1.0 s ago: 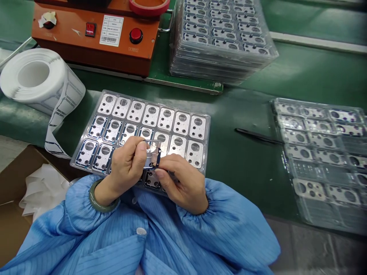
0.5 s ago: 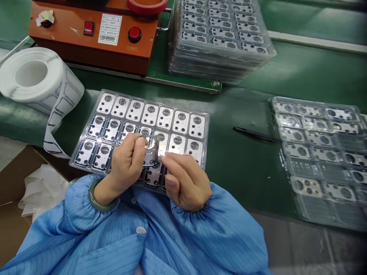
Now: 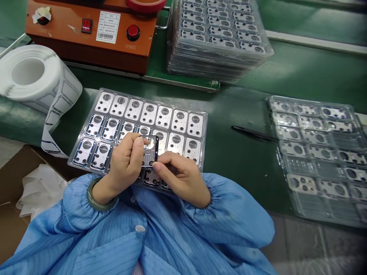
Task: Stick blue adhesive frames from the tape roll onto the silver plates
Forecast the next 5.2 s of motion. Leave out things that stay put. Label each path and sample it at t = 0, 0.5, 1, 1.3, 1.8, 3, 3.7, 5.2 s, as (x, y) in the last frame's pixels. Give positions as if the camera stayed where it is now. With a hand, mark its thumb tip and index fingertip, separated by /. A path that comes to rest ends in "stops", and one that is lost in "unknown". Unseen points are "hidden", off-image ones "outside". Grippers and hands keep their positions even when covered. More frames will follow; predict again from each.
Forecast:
silver plate with blue adhesive frame: (149, 151) (159, 163) (162, 167) (159, 161) (156, 161) (156, 147) (156, 139) (149, 142)
left hand: (140, 139)/(148, 144) (154, 149)/(158, 156) (158, 153)/(160, 161) (156, 154)/(159, 155) (150, 154)/(155, 160) (151, 139)/(152, 132) (52, 161)/(47, 158) (110, 186)/(111, 187)
right hand: (154, 163)/(157, 171) (166, 155)/(167, 166) (168, 153)/(166, 165) (157, 162)/(160, 169) (155, 163)/(160, 172) (163, 152)/(166, 138) (156, 145)/(163, 139) (145, 172)/(138, 164)

